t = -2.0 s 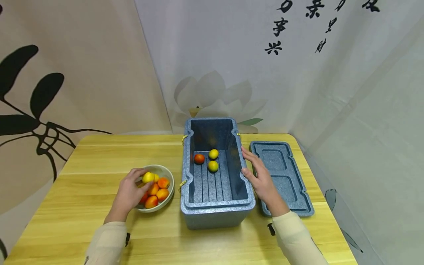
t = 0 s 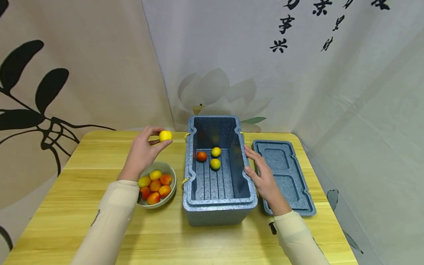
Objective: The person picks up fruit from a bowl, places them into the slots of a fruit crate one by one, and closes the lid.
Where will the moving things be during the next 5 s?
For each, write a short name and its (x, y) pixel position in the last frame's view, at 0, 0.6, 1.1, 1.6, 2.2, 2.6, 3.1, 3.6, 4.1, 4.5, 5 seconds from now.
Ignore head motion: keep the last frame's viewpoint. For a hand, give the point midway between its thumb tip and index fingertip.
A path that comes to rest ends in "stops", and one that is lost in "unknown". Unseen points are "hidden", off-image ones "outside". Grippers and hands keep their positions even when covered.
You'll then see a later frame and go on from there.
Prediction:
yellow lemon: (166, 136) (180, 123) (189, 120) (199, 119) (209, 117) (208, 119) (207, 121) (209, 136) (213, 150) stops
left hand: (165, 137) (178, 124) (187, 122) (197, 120) (207, 118) (206, 120) (205, 121) (205, 122) (205, 124) (198, 123) (181, 126)

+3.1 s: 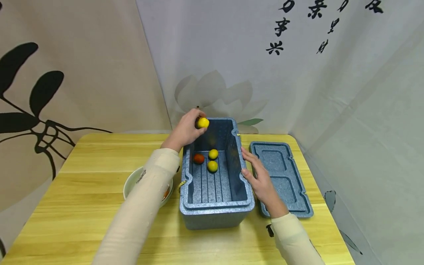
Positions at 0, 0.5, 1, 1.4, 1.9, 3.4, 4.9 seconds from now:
yellow lemon: (203, 123) (205, 138) (210, 152) stops
left hand: (202, 123) (202, 124) (202, 126) (194, 125) (178, 128) (157, 185) (161, 191)

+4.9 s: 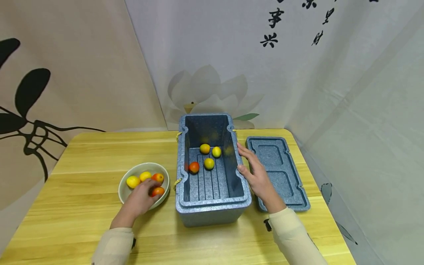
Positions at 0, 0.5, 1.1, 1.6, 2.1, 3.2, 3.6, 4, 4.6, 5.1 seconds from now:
orange-red nectarine: (158, 191) (158, 191) (158, 188) (152, 171) (153, 156) (181, 115) (193, 113) (194, 116) (195, 117) (195, 128)
left hand: (157, 190) (157, 191) (156, 186) (150, 172) (151, 156) (179, 117) (190, 116) (191, 119) (195, 117) (193, 121)

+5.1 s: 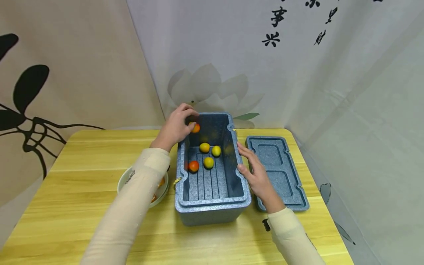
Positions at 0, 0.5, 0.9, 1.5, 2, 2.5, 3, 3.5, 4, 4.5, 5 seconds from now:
orange-red nectarine: (195, 127) (196, 156) stops
left hand: (194, 120) (191, 121) (185, 119) (173, 123) (155, 138) (149, 157) (147, 172) (150, 176) (155, 179) (157, 182) (154, 179)

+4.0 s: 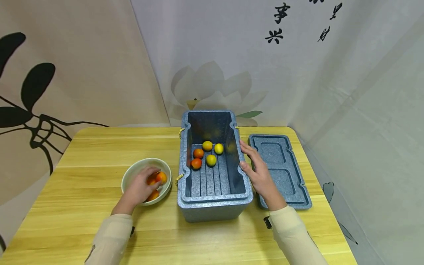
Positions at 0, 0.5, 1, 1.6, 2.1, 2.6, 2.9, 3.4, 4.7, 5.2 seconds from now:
yellow-red nectarine: (161, 178) (161, 180) (159, 177) (155, 170) (152, 161) (152, 145) (157, 135) (172, 119) (196, 110) (199, 111)
left hand: (158, 176) (160, 179) (157, 176) (152, 170) (148, 161) (149, 145) (153, 136) (169, 121) (194, 110) (198, 111)

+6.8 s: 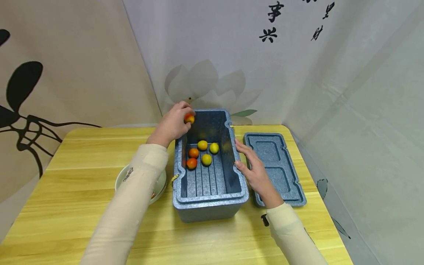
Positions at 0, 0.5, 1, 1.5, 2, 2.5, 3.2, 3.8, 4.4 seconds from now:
yellow-red nectarine: (189, 119) (190, 120) (193, 145) stops
left hand: (190, 120) (190, 121) (190, 120) (180, 113) (157, 127) (148, 155) (143, 178) (143, 183) (143, 184)

